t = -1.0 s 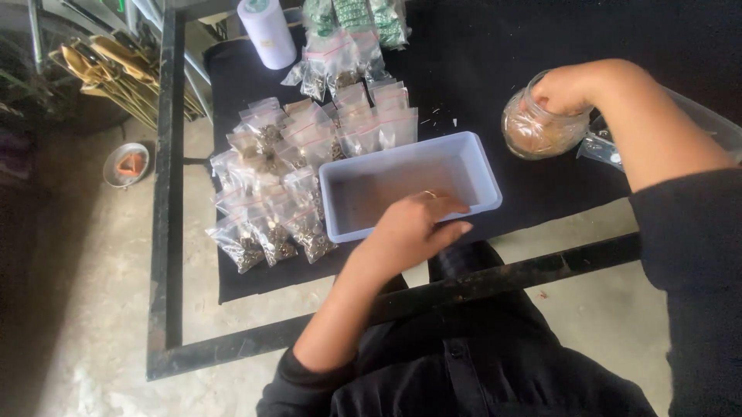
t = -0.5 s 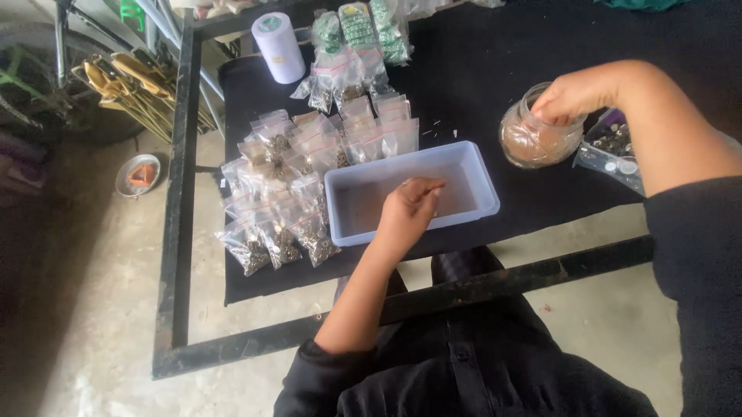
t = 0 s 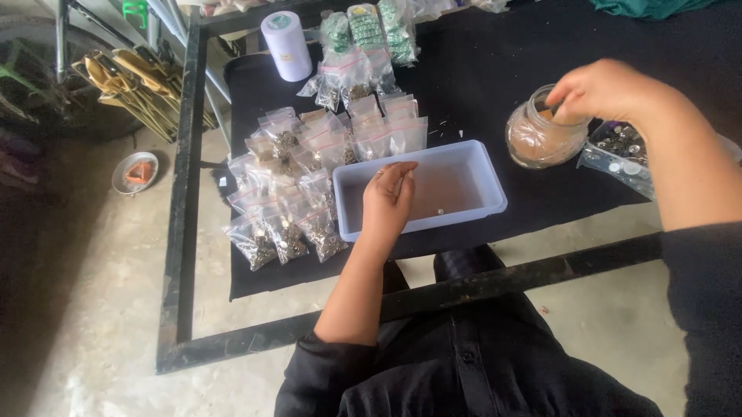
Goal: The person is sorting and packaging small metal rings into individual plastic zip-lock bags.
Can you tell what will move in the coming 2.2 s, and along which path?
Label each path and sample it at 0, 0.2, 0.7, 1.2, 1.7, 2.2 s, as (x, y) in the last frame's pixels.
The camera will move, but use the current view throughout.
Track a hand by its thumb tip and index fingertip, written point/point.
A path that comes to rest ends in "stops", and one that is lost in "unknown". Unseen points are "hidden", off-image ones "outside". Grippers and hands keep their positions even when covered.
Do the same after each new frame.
small translucent brownish zip-lock bag: hidden (581, 80) (450, 169) (423, 172) (441, 182) (446, 191)
left hand: (408, 176)/(416, 165) (414, 180)/(423, 168) (442, 180)/(445, 179) (436, 182)/(434, 186) (440, 189)/(433, 197) (463, 210)/(440, 154)
right hand: (560, 118)/(547, 106) (610, 56)/(601, 41) (477, 156)/(479, 144) (428, 202)/(433, 172) (461, 177)/(455, 173) (457, 184)/(444, 182)

